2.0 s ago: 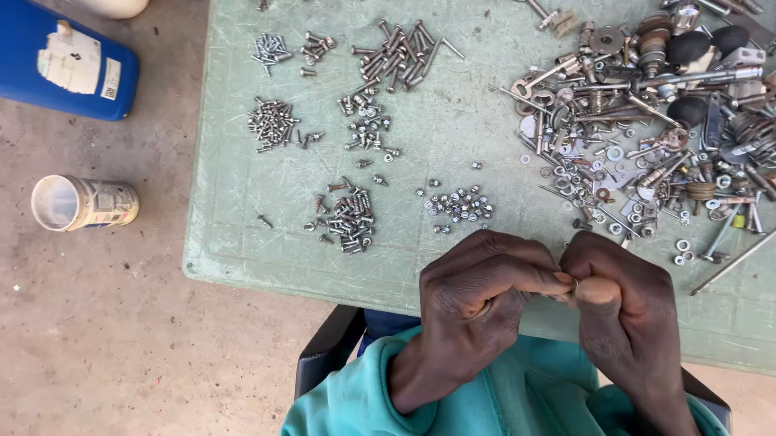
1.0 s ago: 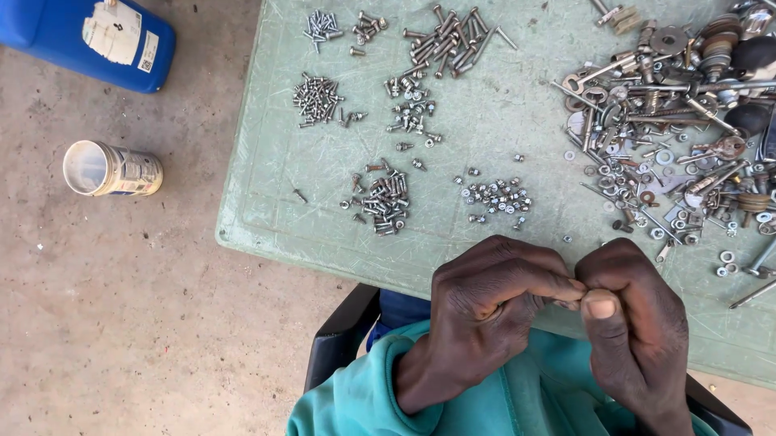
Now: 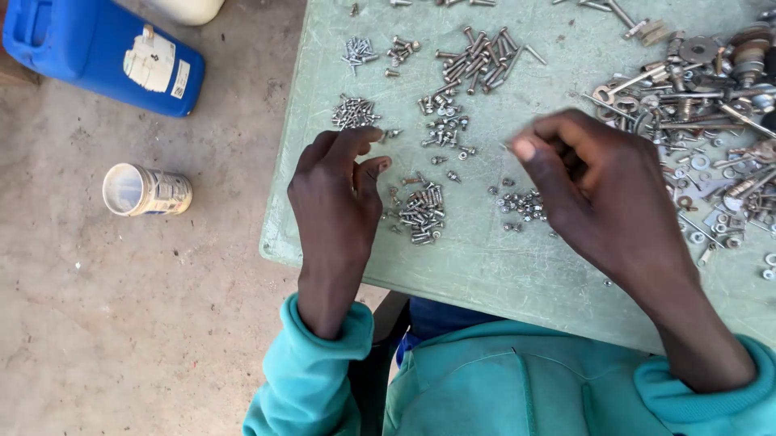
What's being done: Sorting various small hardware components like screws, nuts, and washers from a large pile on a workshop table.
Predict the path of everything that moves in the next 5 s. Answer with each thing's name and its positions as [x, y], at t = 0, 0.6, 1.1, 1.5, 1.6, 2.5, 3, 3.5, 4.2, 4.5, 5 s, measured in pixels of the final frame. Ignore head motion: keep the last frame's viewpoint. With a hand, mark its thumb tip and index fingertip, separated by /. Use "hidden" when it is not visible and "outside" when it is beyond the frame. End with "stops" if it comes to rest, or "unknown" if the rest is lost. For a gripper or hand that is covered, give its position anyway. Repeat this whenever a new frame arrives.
small silver screw: hidden hidden [670, 268] [664, 274] [674, 270] [687, 258] [686, 280] [688, 275] [685, 283] [692, 279] [715, 288]
small silver flanged nut: hidden hidden hidden hidden hidden outside [737, 276] [699, 276] [704, 288] [704, 277] [720, 288]
left hand: [371, 161]/[380, 136] [370, 158]/[395, 151] [658, 254]/[663, 271] [654, 260]/[656, 274] [672, 261]/[665, 275] [667, 255]/[672, 259] [669, 270]/[665, 274] [679, 253]/[694, 262] [687, 276]/[677, 267] [675, 261]/[692, 268] [668, 292]/[713, 289]
right hand: [520, 142]/[518, 150] outside outside outside outside outside [727, 291]/[755, 270] [689, 297]/[694, 280] [694, 301]/[713, 284] [701, 294]/[701, 276] [736, 294]/[697, 300]

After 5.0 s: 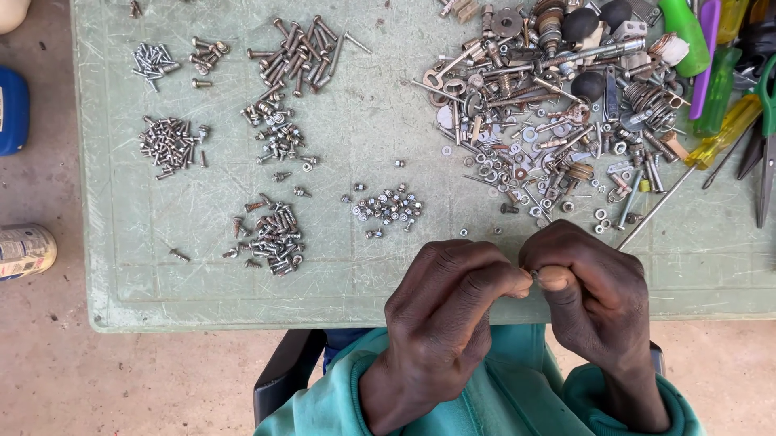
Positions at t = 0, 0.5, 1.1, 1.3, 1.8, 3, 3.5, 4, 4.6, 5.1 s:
small silver screw: [532, 275] [509, 278] [498, 234] [495, 239] hidden [416, 230] [422, 240] [431, 241] [474, 256] [510, 268]
small silver flanged nut: [536, 274] [514, 277] [504, 233] hidden hidden [421, 227] [428, 237] [437, 238] [479, 254] [515, 268]
left hand: [480, 300]/[526, 280] [463, 285]/[500, 278] [458, 225]/[486, 235] [463, 224]/[484, 235] [459, 239]/[472, 252] [394, 223]/[407, 238] [402, 233]/[411, 248] [410, 234]/[419, 245] [498, 258]/[511, 268] [493, 256]/[505, 266]
right hand: [551, 275]/[533, 279] [539, 260]/[524, 305] [521, 208]/[508, 246] [511, 206]/[508, 248] [504, 253]/[483, 246] [512, 251]/[514, 241] [469, 268]/[454, 228] [502, 275]/[480, 247] [535, 260]/[523, 293] [527, 278]/[516, 270]

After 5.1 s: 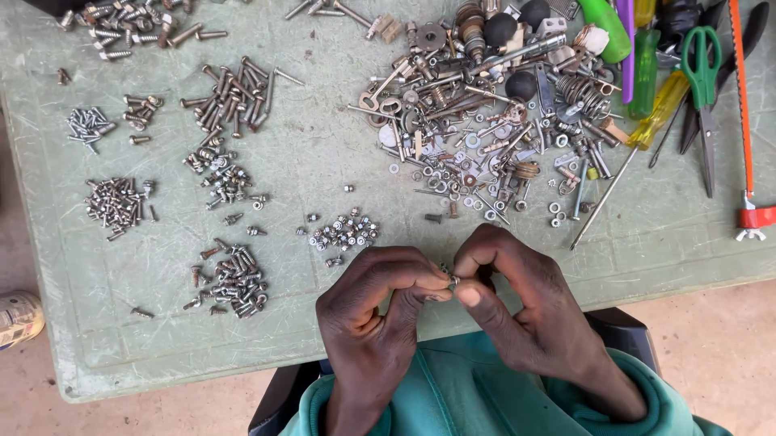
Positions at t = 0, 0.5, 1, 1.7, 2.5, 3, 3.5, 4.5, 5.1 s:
small silver screw: [451, 281] [432, 286] [424, 299] [371, 306] [206, 197] hidden hidden hidden hidden
small silver flanged nut: [456, 280] [437, 285] [427, 297] [374, 305] [210, 195] hidden hidden hidden hidden
small silver screw: hidden hidden hidden hidden hidden hidden [265, 267] [368, 278] [370, 276]
left hand: [431, 272]/[444, 280] [407, 274]/[426, 285] [383, 302]/[413, 297] [318, 327]/[356, 317] [208, 204]/[204, 193] [169, 173]/[174, 173] [261, 269]/[244, 269] [363, 288]/[369, 295] [365, 286]/[369, 292]
right hand: [467, 289]/[462, 279] [449, 293]/[440, 289] [435, 272]/[453, 314] [403, 313]/[396, 292] [429, 296]/[436, 324] [630, 157]/[602, 174] [491, 119]/[472, 104] [491, 134]/[447, 104] [446, 198]/[435, 185]

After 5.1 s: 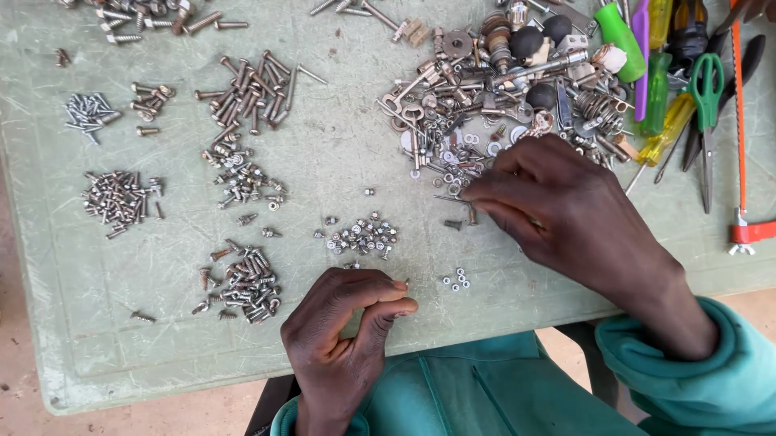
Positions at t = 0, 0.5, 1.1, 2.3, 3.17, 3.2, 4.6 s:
small silver screw: [406, 282] [394, 275] hidden [401, 285] [440, 278] [446, 274] [458, 240]
small silver nut: hidden hidden hidden [494, 174] [552, 180] [548, 179] [465, 239]
left hand: [401, 292]/[404, 298] [391, 289]/[395, 295] [383, 289]/[392, 282] [385, 288]/[393, 290] [425, 282]/[427, 282] [432, 279]/[433, 277] [436, 243]/[441, 250]
right hand: [478, 207]/[467, 193] [462, 199]/[466, 185] [481, 190]/[476, 177] [506, 175]/[502, 166] [548, 190]/[555, 159] [549, 192]/[550, 150] [475, 241]/[470, 222]

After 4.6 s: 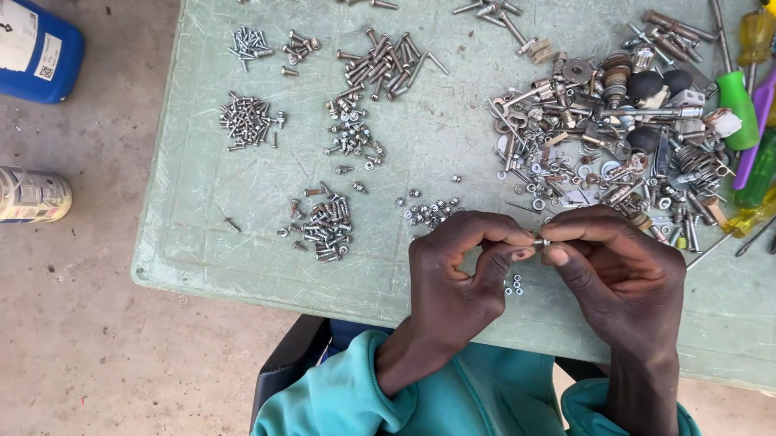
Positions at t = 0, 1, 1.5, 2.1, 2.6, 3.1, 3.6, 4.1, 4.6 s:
small silver screw: [538, 242] [546, 254] hidden hidden [553, 255] [556, 259] [559, 264] [559, 271] hidden
small silver nut: [546, 242] [552, 254] hidden hidden [560, 256] [563, 260] [565, 265] [563, 270] hidden
left hand: [521, 236]/[526, 242] [502, 254]/[538, 258] [501, 267]/[541, 268] [507, 265]/[543, 268] [525, 250]/[543, 247] [506, 285]/[548, 276] [515, 274]/[545, 267] [501, 289]/[544, 269] [528, 275]/[558, 276]
right hand: [551, 250]/[551, 231] [578, 240]/[549, 278] [566, 254]/[556, 270] [565, 248]/[561, 283] [565, 261]/[561, 248] [574, 249]/[588, 298] [571, 274]/[568, 271] [576, 257]/[584, 307] [586, 266]/[574, 267]

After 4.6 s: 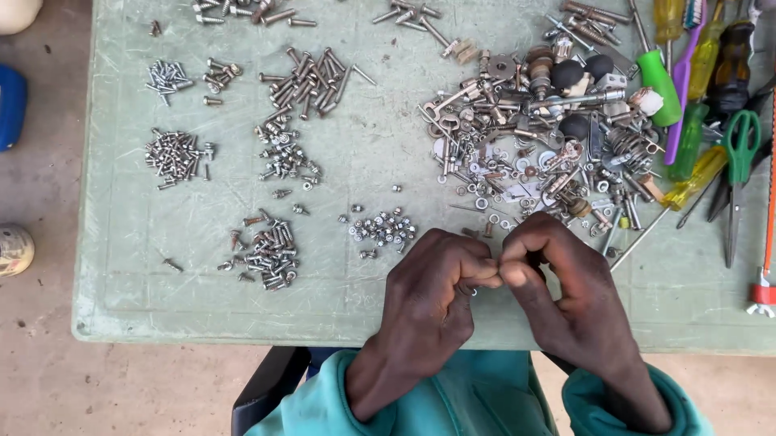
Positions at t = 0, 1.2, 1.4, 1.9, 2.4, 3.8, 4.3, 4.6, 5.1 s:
small silver screw: hidden hidden [514, 279] [509, 219] [480, 218] [492, 232] [477, 263] hidden hidden
small silver nut: hidden hidden [517, 278] [517, 220] [488, 221] [497, 231] [484, 261] hidden hidden
left hand: [465, 281]/[494, 278] [482, 289]/[509, 291] [474, 282]/[505, 291] [500, 221]/[499, 218] [459, 213]/[472, 212] [442, 261]/[474, 239] [442, 273]/[480, 241] [443, 267]/[478, 240] [331, 305]/[357, 304]
right hand: [516, 266]/[510, 266] [529, 278]/[519, 287] [536, 271]/[520, 293] [516, 226]/[519, 212] [498, 234]/[485, 214] [511, 225]/[487, 222] [518, 211]/[505, 255] [508, 211]/[501, 230] [483, 258]/[481, 259]

